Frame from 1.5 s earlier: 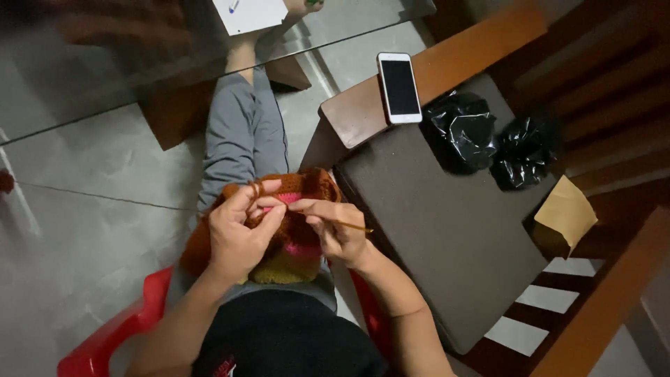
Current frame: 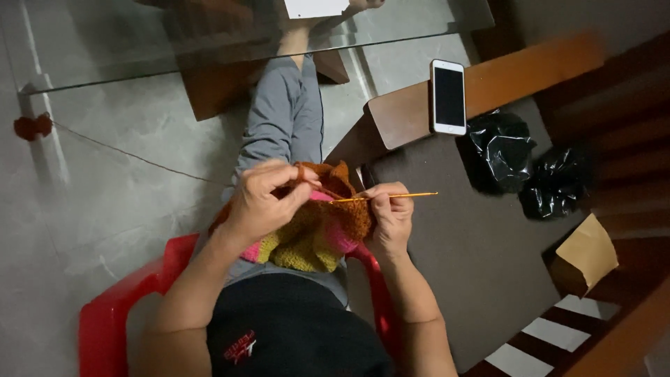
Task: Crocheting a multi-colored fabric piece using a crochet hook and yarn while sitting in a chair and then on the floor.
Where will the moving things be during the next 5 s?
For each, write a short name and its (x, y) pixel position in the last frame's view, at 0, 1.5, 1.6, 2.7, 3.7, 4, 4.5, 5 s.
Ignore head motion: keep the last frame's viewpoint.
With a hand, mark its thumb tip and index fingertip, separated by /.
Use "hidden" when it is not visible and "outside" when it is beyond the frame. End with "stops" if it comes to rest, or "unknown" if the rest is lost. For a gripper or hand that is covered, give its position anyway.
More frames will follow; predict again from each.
gold crochet hook: (383, 197) (389, 224) (392, 219) (375, 231) (377, 234) (377, 235) (381, 243) (386, 233)
left hand: (312, 184)/(314, 186) (332, 215)/(328, 151) (328, 216)/(329, 159) (339, 216)/(335, 155) (341, 219)/(336, 160) (341, 219)/(338, 165) (337, 213)/(334, 172) (339, 209)/(341, 183)
right hand: (383, 192)/(373, 195) (389, 223)/(373, 215) (404, 222)/(385, 215) (361, 233)/(351, 216) (367, 237)/(356, 222) (364, 241)/(356, 223) (379, 255)/(364, 235) (387, 243)/(377, 228)

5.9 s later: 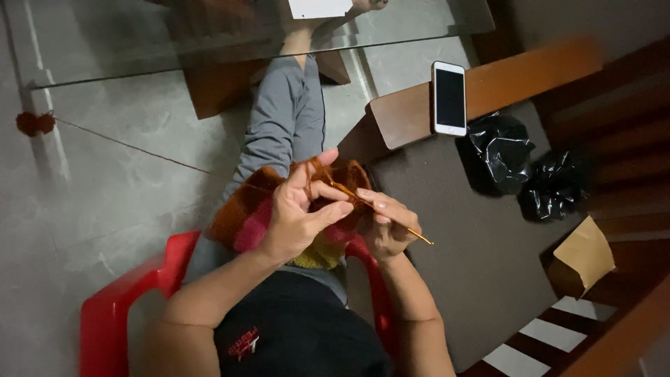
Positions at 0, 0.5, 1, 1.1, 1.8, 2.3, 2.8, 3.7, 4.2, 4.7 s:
gold crochet hook: (381, 212) (388, 219) (368, 210) (368, 211) (391, 225) (395, 230) (387, 205) (446, 191) (638, 149) (414, 149)
brown, pink and yellow crocheted fabric: (291, 218) (292, 218) (291, 217) (291, 216) (294, 218) (294, 218) (293, 218) (319, 210) (362, 140) (277, 216)
left hand: (351, 210)/(334, 153) (340, 191)/(335, 163) (349, 206)/(341, 165) (351, 210)/(352, 196) (340, 207)/(332, 158) (343, 219)/(341, 168) (348, 216)/(345, 169) (284, 188)/(297, 158) (261, 134)/(280, 94) (243, 172)/(236, 101)
right hand: (379, 218)/(370, 205) (393, 227)/(380, 212) (357, 210)/(356, 208) (356, 210)/(356, 206) (397, 225)/(390, 213) (398, 233)/(387, 224) (392, 208)/(379, 201) (462, 185)/(450, 187) (663, 176)/(645, 142) (420, 149)/(416, 144)

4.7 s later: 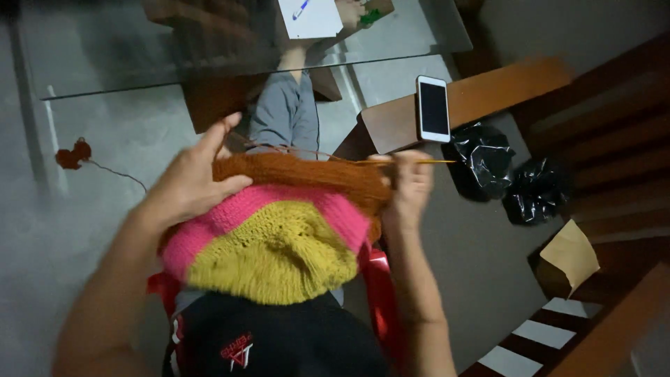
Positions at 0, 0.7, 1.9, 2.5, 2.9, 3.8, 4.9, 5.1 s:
gold crochet hook: (406, 161) (365, 179) (371, 177) (369, 196) (372, 196) (381, 200) (388, 226) (388, 212)
left hand: (243, 182)/(237, 114) (251, 155)/(251, 143) (305, 192)/(311, 199) (303, 189)/(325, 164) (312, 197)/(335, 164) (333, 221)/(336, 171) (331, 213)/(334, 184) (338, 218)/(341, 189)
right hand: (411, 161)/(408, 157) (371, 171)/(366, 174) (381, 169)/(375, 172) (379, 186)/(372, 190) (384, 185)/(376, 191) (395, 197)/(383, 196) (397, 233)/(379, 222) (394, 212)/(381, 211)

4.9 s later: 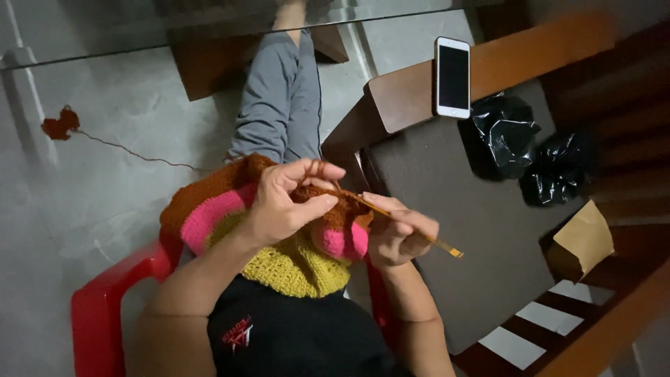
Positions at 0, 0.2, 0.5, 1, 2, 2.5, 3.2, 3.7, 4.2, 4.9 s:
gold crochet hook: (401, 221) (400, 203) (399, 186) (398, 196) (411, 205) (375, 204) (367, 205) (405, 229) (388, 202) (400, 195)
left hand: (337, 204)/(341, 171) (344, 210)/(348, 177) (329, 185)/(333, 172) (357, 210)/(312, 113) (343, 216)/(338, 139) (356, 210)/(334, 133) (352, 213)/(348, 178) (333, 213)/(344, 151) (345, 212)/(346, 198) (335, 215)/(343, 165)
right hand: (411, 229)/(390, 215) (408, 205)/(392, 201) (412, 184)/(399, 185) (408, 194)/(395, 191) (430, 207)/(414, 205) (368, 218)/(369, 207) (359, 215)/(358, 204) (409, 231)/(417, 228) (396, 211)/(387, 205) (420, 196)/(403, 193)

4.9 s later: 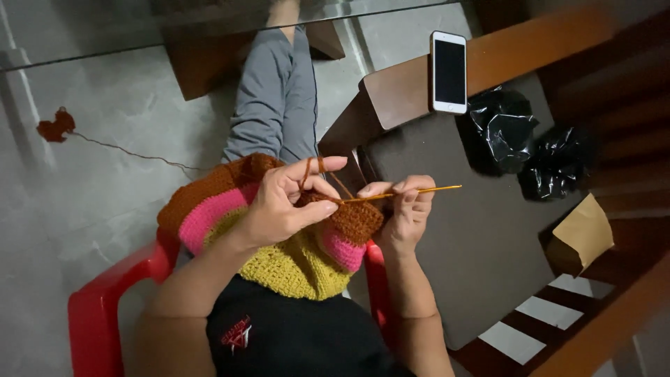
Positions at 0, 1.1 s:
gold crochet hook: (399, 194) (408, 214)
left hand: (334, 213)/(342, 164) (333, 204)/(340, 184)
right hand: (419, 194)/(402, 191) (409, 221)/(406, 210)

